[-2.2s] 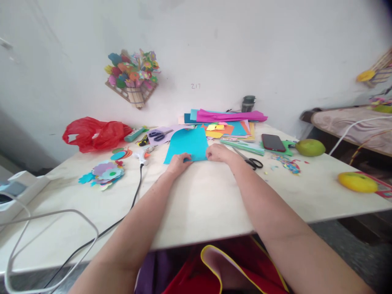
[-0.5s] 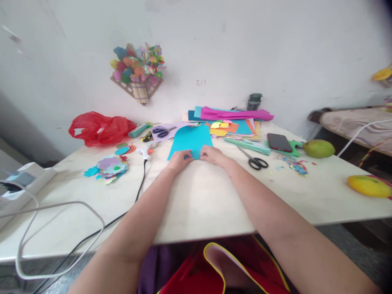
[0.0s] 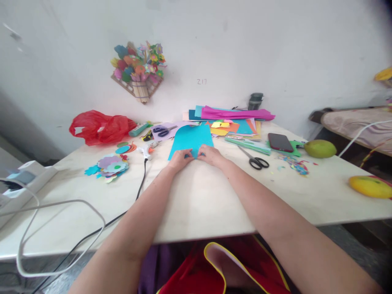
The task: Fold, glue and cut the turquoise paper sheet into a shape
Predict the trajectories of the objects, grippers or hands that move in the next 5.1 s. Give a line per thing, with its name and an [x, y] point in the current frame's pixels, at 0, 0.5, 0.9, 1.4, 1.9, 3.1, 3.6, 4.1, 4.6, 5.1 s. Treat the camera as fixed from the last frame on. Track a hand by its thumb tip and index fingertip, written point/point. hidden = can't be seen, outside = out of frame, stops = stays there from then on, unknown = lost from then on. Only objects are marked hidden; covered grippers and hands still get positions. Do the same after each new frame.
left hand: [193, 158]/[193, 159] [193, 158]/[191, 159] [193, 157]/[190, 159] [192, 158]/[188, 160] [191, 157]/[187, 158] [192, 155]/[192, 155] [203, 163]/[201, 160] [204, 165]/[201, 158] [204, 164]/[203, 157] [206, 164]/[205, 158]
right hand: [198, 157]/[199, 157] [198, 158]/[200, 159] [198, 158]/[200, 159] [196, 157]/[200, 159] [194, 157]/[200, 159] [202, 158]/[206, 158] [201, 158]/[206, 158] [204, 158]/[207, 159] [207, 158]/[210, 157] [210, 159]/[211, 157]

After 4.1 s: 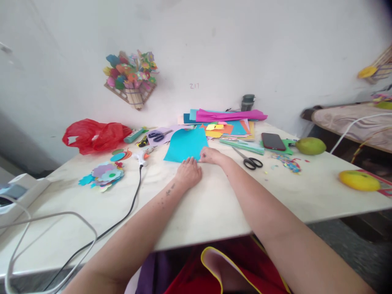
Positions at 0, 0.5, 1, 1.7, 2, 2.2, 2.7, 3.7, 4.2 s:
left hand: [200, 168]/[197, 161] [200, 168]/[198, 161] [202, 168]/[201, 161] [203, 168]/[203, 161] [203, 168]/[203, 161] [203, 168]/[203, 160] [204, 168]/[205, 160] [206, 168]/[204, 162] [178, 159]/[178, 159]
right hand: [199, 161]/[202, 161] [203, 161]/[205, 160] [206, 161]/[206, 160] [208, 161]/[209, 160] [209, 161]/[210, 160] [208, 161]/[211, 160] [209, 162]/[209, 146] [197, 147]/[195, 141] [191, 159]/[188, 158]

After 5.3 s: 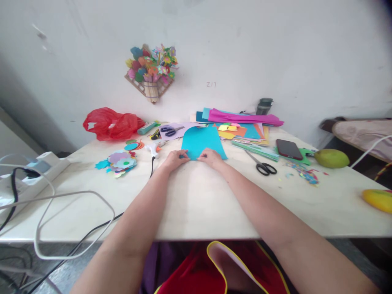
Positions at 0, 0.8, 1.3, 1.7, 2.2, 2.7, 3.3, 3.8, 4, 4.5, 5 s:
left hand: [189, 160]/[189, 160] [188, 156]/[186, 160] [188, 157]/[181, 161] [186, 156]/[178, 161] [181, 157]/[179, 157] [181, 158]/[177, 160] [204, 162]/[200, 157] [206, 164]/[197, 158] [205, 164]/[196, 158] [199, 163]/[188, 168] [192, 160]/[185, 167]
right hand: [198, 158]/[200, 159] [197, 158]/[200, 158] [197, 158]/[200, 158] [197, 158]/[200, 158] [197, 158]/[200, 158] [197, 158]/[200, 158] [198, 157]/[200, 158] [198, 157]/[200, 157] [199, 158]/[200, 158] [200, 157]/[200, 157] [203, 156]/[204, 149]

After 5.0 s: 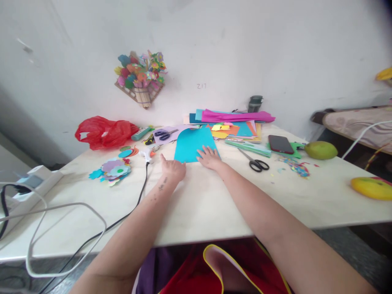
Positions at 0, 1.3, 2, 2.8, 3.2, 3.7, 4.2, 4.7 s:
left hand: [186, 163]/[180, 170] [197, 163]/[197, 158] [193, 161]/[195, 160] [195, 161]/[195, 160] [194, 160]/[194, 160] stops
right hand: [197, 157]/[198, 150] [209, 158]/[205, 157] [206, 158]/[203, 158] [202, 158]/[201, 159] [202, 158]/[203, 159] [201, 158]/[204, 160] stops

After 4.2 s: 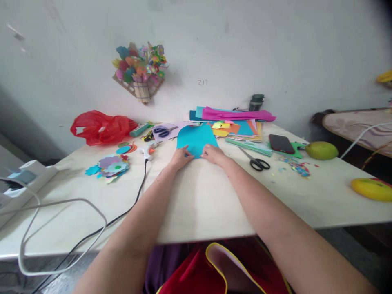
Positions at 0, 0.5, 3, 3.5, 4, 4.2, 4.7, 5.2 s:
left hand: [194, 157]/[192, 158] [192, 156]/[191, 158] [208, 164]/[207, 156] [210, 164]/[208, 158] [212, 164]/[210, 157] [212, 165]/[210, 157] [213, 164]/[210, 158] [181, 152]/[179, 154]
right hand: [201, 155]/[203, 157] [198, 156]/[204, 157] [214, 156]/[216, 153] unknown

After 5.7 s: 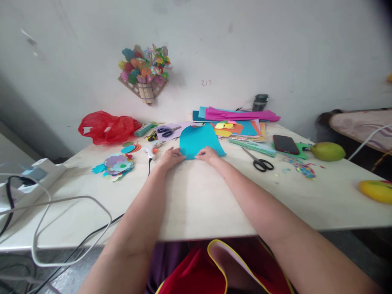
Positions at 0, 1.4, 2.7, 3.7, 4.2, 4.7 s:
left hand: [186, 158]/[182, 159] [181, 163]/[177, 162] [184, 160]/[178, 151] [189, 157]/[184, 148] [189, 158]/[185, 150] [205, 161]/[204, 153]
right hand: [195, 157]/[197, 157] [193, 158]/[198, 158] [191, 159]/[199, 158] [191, 159]/[198, 158] [203, 155]/[205, 149] [204, 154]/[206, 147]

